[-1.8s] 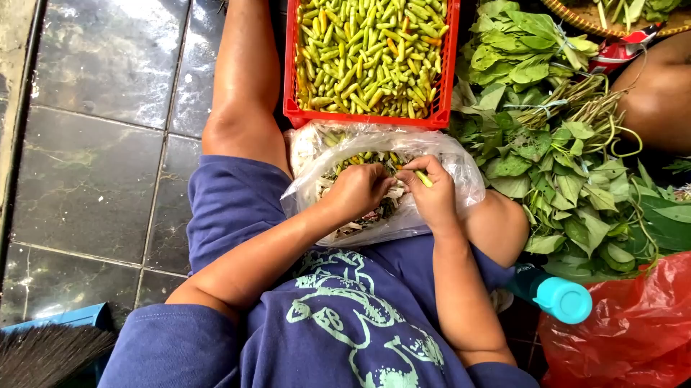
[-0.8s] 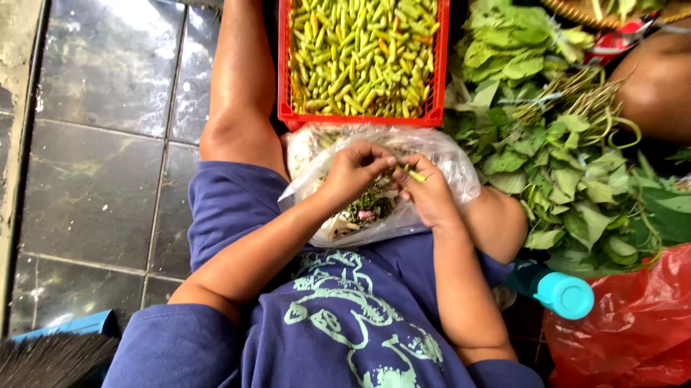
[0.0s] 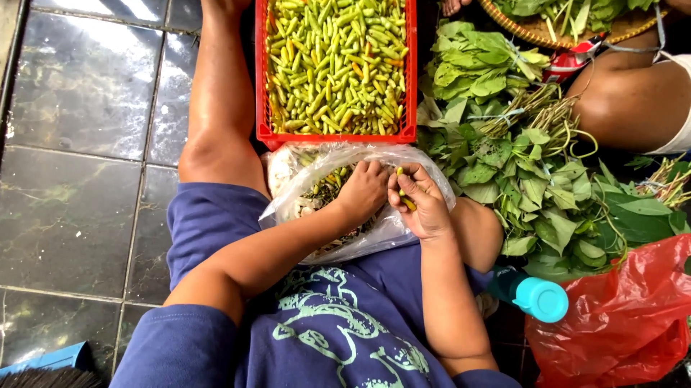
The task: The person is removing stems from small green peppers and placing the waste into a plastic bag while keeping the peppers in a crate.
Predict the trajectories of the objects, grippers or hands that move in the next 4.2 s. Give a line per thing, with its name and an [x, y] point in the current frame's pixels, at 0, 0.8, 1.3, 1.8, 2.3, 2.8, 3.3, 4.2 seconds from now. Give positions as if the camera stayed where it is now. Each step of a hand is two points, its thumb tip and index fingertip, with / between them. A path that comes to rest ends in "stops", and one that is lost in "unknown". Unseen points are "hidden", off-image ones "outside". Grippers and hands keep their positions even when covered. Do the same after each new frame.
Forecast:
handful of small green peppers: [406, 196] [405, 184] [390, 192] [381, 199] [382, 191] [376, 177] hidden hidden
left hand: [380, 189]/[381, 188] [360, 183]/[359, 181] [357, 184]/[355, 189] [355, 176]/[353, 175] [352, 175]/[352, 176] [332, 226]/[337, 222] [303, 194]/[317, 174] [319, 206]/[331, 191]
right hand: [403, 175]/[399, 170] [383, 179]/[386, 176] [369, 187]/[368, 183] [384, 178]/[371, 184] [368, 190]/[370, 184] [375, 148]/[356, 162] [360, 187]/[357, 170] [357, 198]/[360, 189]

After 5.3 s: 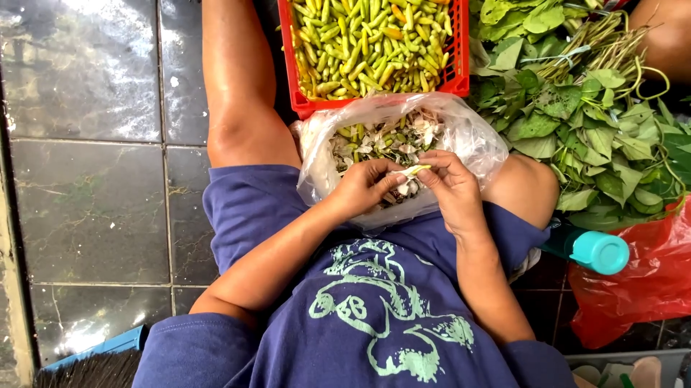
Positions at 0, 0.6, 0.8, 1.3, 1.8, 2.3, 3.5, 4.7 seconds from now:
handful of small green peppers: [419, 169] [426, 165] [426, 156] [426, 132] [426, 155] [421, 170] [416, 169] [412, 152]
white garlic skin scrap: [404, 176] [409, 195] hidden hidden hidden hidden hidden hidden
left hand: [402, 179]/[405, 177] [403, 194]/[398, 197] [396, 197]/[381, 195] [387, 177]/[384, 172] [395, 172]/[388, 170] [401, 166]/[403, 166] [402, 167]/[399, 163] [397, 158]/[401, 158]
right hand: [419, 168]/[420, 159] [438, 154]/[426, 155] [424, 137]/[421, 131] [413, 133]/[419, 121] [423, 136]/[416, 126] [416, 144]/[430, 120] [409, 141]/[406, 142] [414, 129]/[404, 140]

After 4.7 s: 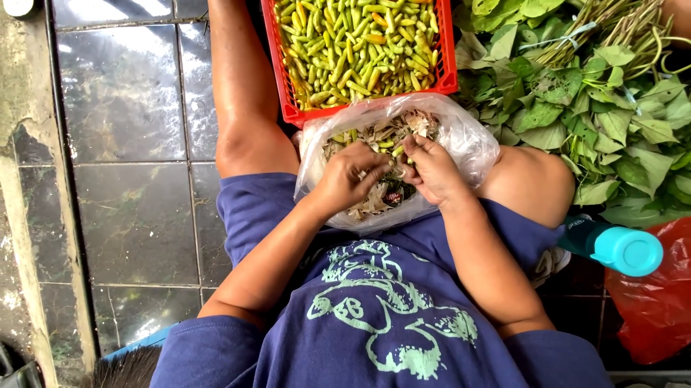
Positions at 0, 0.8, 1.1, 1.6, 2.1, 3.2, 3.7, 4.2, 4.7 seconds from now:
handful of small green peppers: [409, 158] [415, 148] [410, 155] [432, 146] [416, 148] [412, 151] [452, 139] [434, 144] [417, 151]
left hand: [387, 165]/[392, 165] [381, 134]/[374, 138] [379, 143]/[375, 153] [377, 169]/[376, 157] [383, 140]/[377, 142] [381, 156]/[373, 150] [376, 155]/[367, 158] [389, 130]/[389, 127] [380, 137]/[382, 135]
right hand: [409, 135]/[401, 147] [387, 158]/[398, 142] [384, 160]/[392, 154] [434, 131]/[424, 124] [391, 151]/[396, 136] [391, 152]/[392, 145] [457, 115]/[447, 116] [429, 120]/[430, 122] [406, 131]/[403, 132]

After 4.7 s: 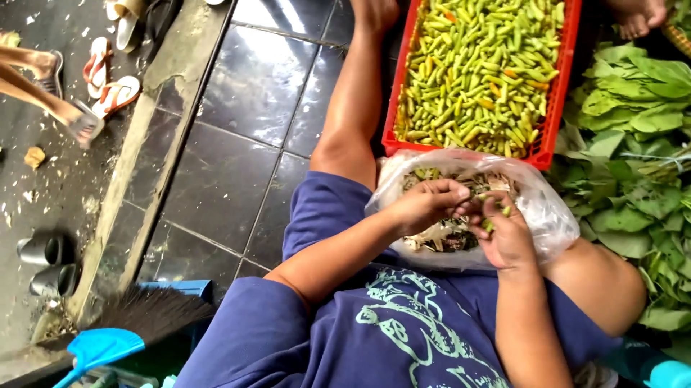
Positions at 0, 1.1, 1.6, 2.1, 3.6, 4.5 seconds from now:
handful of small green peppers: [493, 219] [480, 214] [504, 218] [487, 215] [486, 220] [484, 226]
left hand: [466, 193]/[467, 193] [455, 194]/[449, 199] [441, 197]/[443, 199] [458, 207]/[459, 204] [472, 199]/[467, 197] [434, 205]/[431, 204]
right hand: [489, 197]/[486, 197] [457, 208]/[462, 201] [507, 204]/[501, 192] [465, 207]/[469, 201] [473, 206]/[474, 203] [471, 211]/[473, 206]

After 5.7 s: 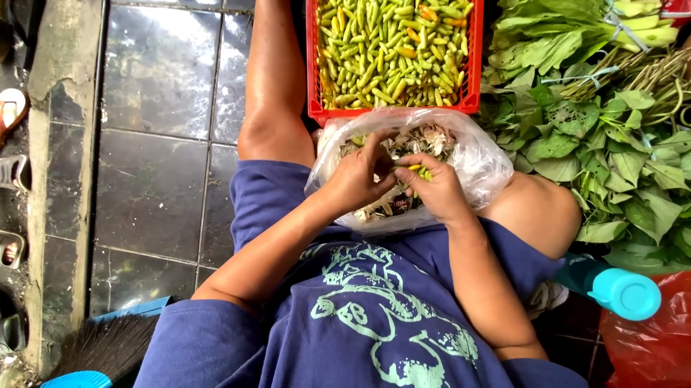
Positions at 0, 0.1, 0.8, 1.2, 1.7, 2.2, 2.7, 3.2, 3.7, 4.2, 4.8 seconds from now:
handful of small green peppers: [422, 171] [425, 169] [422, 188] [433, 177] [431, 179] [410, 174] [427, 183] [438, 171] [423, 169] [409, 181] [422, 184]
left hand: [393, 177]/[392, 135] [399, 170]/[394, 147] [399, 175]/[397, 177] [375, 170]/[370, 172] [368, 174]/[357, 164] [382, 179]/[384, 143] [396, 189]/[393, 188] [371, 153]/[374, 154] [381, 161]/[375, 163] [378, 167]/[379, 174] [364, 146]/[370, 155]
right hand: [399, 171]/[398, 166] [405, 161]/[405, 157] [416, 157]/[412, 163] [427, 154]/[429, 162] [433, 147]/[426, 158] [384, 175]/[388, 167] [419, 157]/[414, 160] [437, 148]/[440, 153] [399, 169]/[402, 164] [393, 169]/[389, 170] [418, 159]/[414, 164]

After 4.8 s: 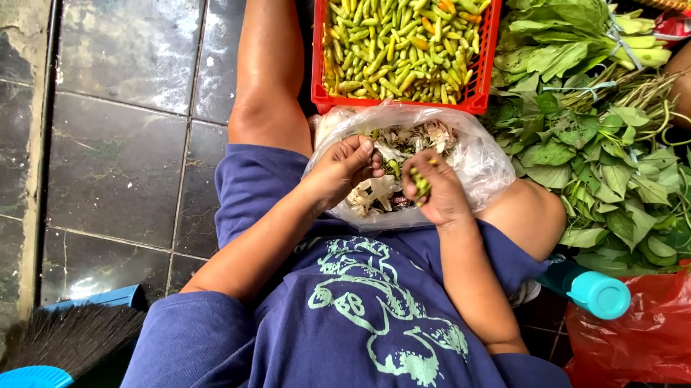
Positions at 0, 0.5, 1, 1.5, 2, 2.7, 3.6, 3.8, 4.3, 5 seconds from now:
handful of small green peppers: [421, 183] [423, 182] [422, 204] [431, 20] hidden hidden hidden hidden hidden hidden
slender light green pepper: hidden hidden hidden hidden hidden hidden [412, 176] [411, 172] [403, 174] [395, 178]
small green pepper: hidden hidden hidden hidden hidden hidden hidden hidden [393, 189] [387, 174]
left hand: [369, 140]/[374, 150] [385, 164]/[390, 164] [384, 180]/[387, 186] [354, 159]/[357, 147] [354, 158]/[368, 148] [353, 189]/[356, 189] [364, 169]/[368, 161] [383, 174]/[380, 165] [386, 177]/[387, 176] [391, 176]/[390, 172]
right hand: [420, 158]/[415, 162] [399, 176]/[399, 173] [410, 182]/[403, 182] [434, 15]/[436, 5] [383, 193]/[376, 187] [382, 150]/[388, 142] [411, 178]/[414, 167] [409, 174]/[411, 163] [405, 175]/[407, 170] [394, 182]/[397, 175]

